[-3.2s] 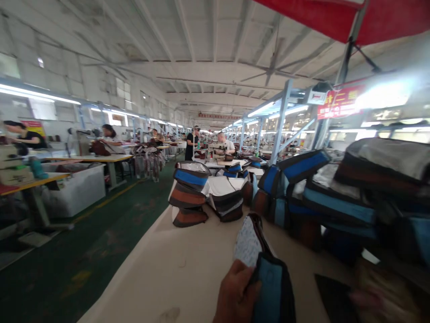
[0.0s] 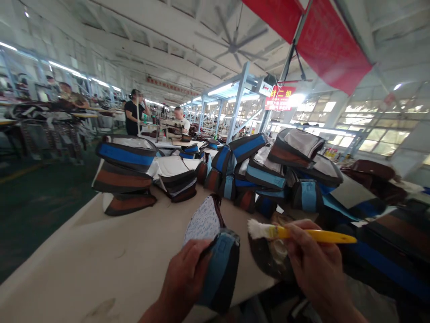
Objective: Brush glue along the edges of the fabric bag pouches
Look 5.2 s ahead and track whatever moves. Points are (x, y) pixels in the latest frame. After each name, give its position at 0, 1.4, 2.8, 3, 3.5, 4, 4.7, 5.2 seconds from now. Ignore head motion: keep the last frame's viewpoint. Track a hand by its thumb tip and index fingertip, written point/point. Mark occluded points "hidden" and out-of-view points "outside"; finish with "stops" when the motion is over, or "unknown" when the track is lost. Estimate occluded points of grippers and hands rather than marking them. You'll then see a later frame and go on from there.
yellow glue brush: (301, 234) (206, 253) (292, 274) (274, 278) (225, 244) (235, 249) (269, 228) (248, 243)
fabric pouch with light blue and brown ends: (214, 253) (183, 264) (184, 274) (184, 269) (185, 283) (182, 279) stops
left hand: (208, 255)/(211, 243) (173, 248)/(183, 241) outside/(174, 293) (209, 308)/(201, 285) (200, 295)/(203, 299) (192, 290)/(195, 290) (196, 287)/(203, 269) (213, 305)/(211, 315)
right hand: (283, 231)/(284, 235) (194, 248)/(189, 252) (283, 271)/(287, 274) (270, 268)/(272, 273) (216, 238)/(221, 248) (224, 241)/(227, 250) (258, 221)/(260, 231) (228, 247)/(235, 259)

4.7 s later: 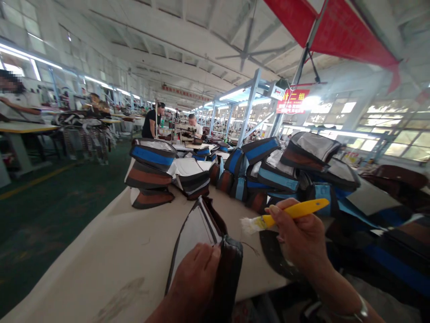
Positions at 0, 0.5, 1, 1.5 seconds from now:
yellow glue brush: (284, 214) (264, 226) (243, 235) (262, 235)
left hand: (220, 261)/(225, 249) (235, 275)/(233, 285) (236, 286)/(236, 291) (185, 246)/(181, 245)
right hand: (274, 208)/(275, 217) (248, 229)/(254, 238) (236, 235)/(243, 246) (268, 223)/(267, 235)

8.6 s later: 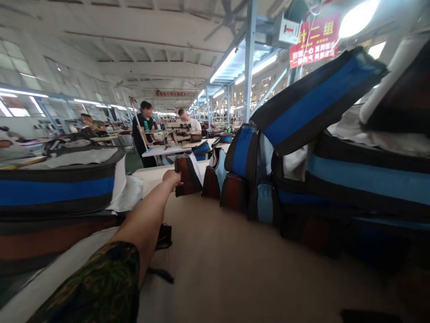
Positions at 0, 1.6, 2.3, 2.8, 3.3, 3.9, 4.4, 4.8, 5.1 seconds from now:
fabric pouch with light blue and brown ends: (189, 175) hidden (177, 188) stops

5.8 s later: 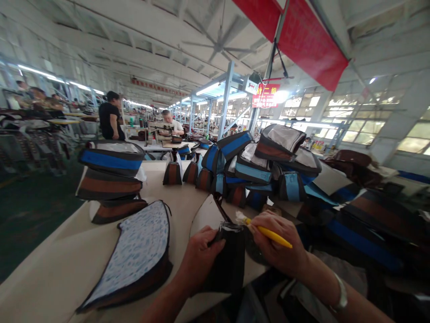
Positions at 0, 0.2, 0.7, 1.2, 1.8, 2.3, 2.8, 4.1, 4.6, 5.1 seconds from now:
yellow glue brush: (265, 231) (249, 235) (273, 242) (277, 243) (259, 250) (236, 253) (217, 256) (224, 250) (267, 234) (289, 227)
fabric pouch with black and brown ends: (218, 244) (220, 242) (219, 245) (216, 239) (211, 241) (214, 250) (212, 250) (212, 266) (226, 243) (208, 237)
left hand: (224, 240)/(225, 250) (226, 241)/(228, 248) (225, 241)/(226, 250) (233, 251)/(235, 244) (229, 259)/(231, 253) (199, 243)/(197, 239) (198, 274)/(190, 246) (196, 245)/(202, 238) (211, 196)/(214, 195) (187, 211)/(194, 210)
right hand: (251, 229)/(250, 231) (243, 233)/(242, 234) (260, 240)/(256, 238) (265, 240)/(263, 242) (255, 245)/(255, 252) unknown

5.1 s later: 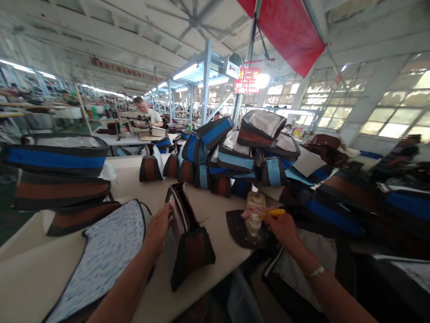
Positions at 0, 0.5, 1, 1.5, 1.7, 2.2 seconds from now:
yellow glue brush: (270, 214) (262, 215) (268, 218) (260, 207) (222, 230) (222, 246)
fabric pouch with black and brown ends: (188, 235) (186, 230) (184, 238) (187, 241) (188, 242) (187, 246)
left hand: (160, 211)/(171, 209) (192, 268)/(185, 249) (185, 256)/(188, 255) (196, 252)/(205, 241) (201, 251)/(207, 245) (198, 249)/(206, 237)
right hand: (263, 211)/(266, 217) (255, 215)/(259, 221) (264, 220)/(262, 226) (248, 207)/(248, 207) (216, 230)/(213, 232) (218, 244)/(212, 243)

